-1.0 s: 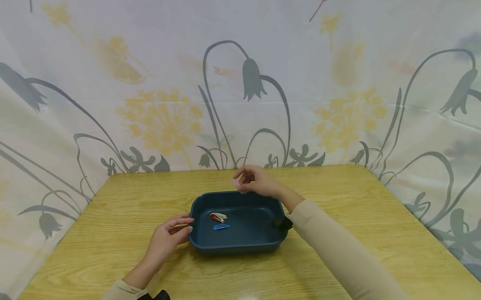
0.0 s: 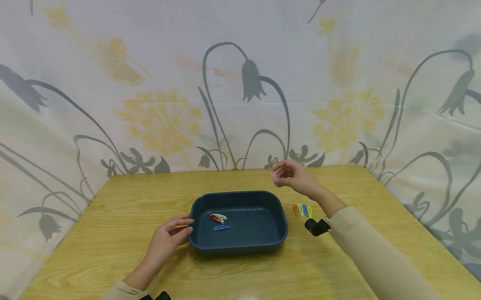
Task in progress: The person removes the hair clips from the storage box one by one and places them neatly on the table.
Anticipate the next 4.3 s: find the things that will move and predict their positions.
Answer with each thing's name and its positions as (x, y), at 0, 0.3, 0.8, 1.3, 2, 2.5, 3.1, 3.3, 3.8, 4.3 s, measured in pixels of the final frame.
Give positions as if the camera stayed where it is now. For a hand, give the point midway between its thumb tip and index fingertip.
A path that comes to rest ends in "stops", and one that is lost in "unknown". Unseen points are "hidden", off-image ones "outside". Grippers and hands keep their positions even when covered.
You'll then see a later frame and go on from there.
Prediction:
pink hair clip: (274, 177) (283, 179) (298, 188) (307, 195) (315, 205) (317, 208) stops
right hand: (275, 176) (284, 179) (299, 186) (308, 194) (317, 202) (316, 206) (314, 208) (314, 207) (308, 195) (299, 187)

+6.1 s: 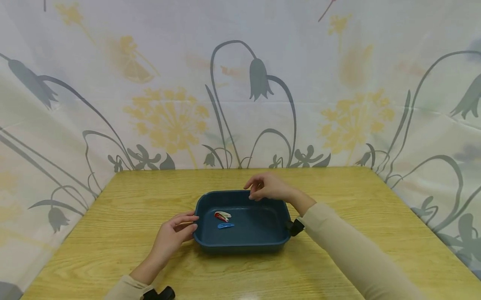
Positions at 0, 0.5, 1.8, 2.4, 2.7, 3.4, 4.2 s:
blue hair clip: (225, 225) (225, 225) (225, 226) (230, 216) (232, 206) (248, 186) (275, 184)
right hand: (249, 193) (237, 203) (228, 225) (232, 215) (233, 206) (248, 187) (275, 184)

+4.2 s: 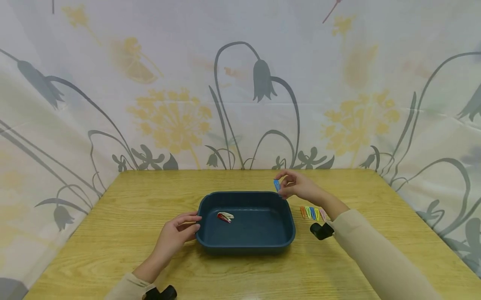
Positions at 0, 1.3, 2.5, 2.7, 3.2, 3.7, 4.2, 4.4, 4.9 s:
blue hair clip: (277, 185) (311, 198) (330, 211) (330, 214) stops
right hand: (278, 185) (313, 197) (331, 209) (331, 209) (330, 212) (329, 208) (324, 194) (322, 191) (312, 186)

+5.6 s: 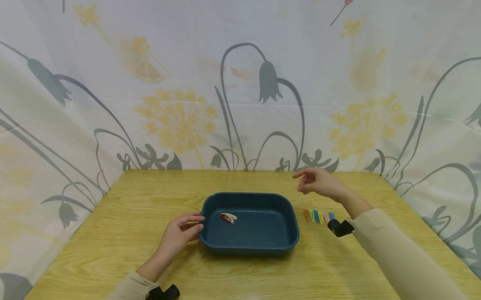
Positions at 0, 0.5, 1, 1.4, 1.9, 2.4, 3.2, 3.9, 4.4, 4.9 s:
red hair clip: (226, 218) (226, 218) (226, 218) (226, 218) (226, 218) (226, 218) (225, 217) (225, 214) (226, 198) (241, 183)
right hand: (297, 182) (278, 181) (255, 186) (242, 195) (235, 207) (229, 214) (228, 217) (228, 214) (229, 198) (242, 184)

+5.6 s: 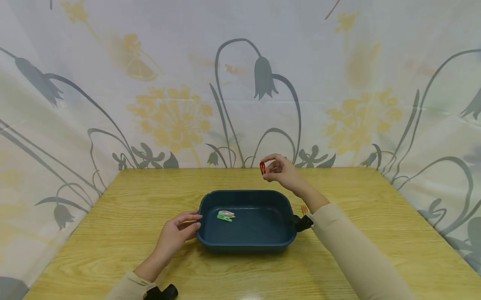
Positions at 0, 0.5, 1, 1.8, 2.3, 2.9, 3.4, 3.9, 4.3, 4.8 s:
red hair clip: (262, 168) (283, 168) (305, 171) (327, 190) (333, 200) (336, 209) (337, 212) stops
right hand: (263, 169) (284, 168) (305, 171) (327, 189) (333, 197) (337, 206) (337, 211) (337, 212) (336, 212) (333, 199)

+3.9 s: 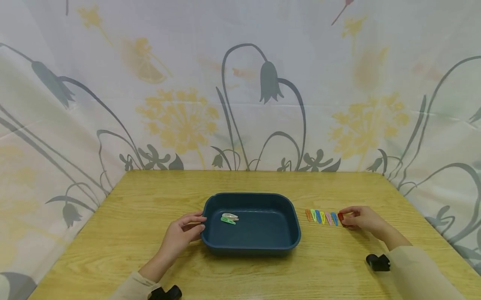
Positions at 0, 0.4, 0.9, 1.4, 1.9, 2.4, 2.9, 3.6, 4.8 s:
right hand: (342, 217) (341, 216) (338, 203) (328, 193) (313, 189) (300, 185) (283, 185) (254, 191) (236, 214)

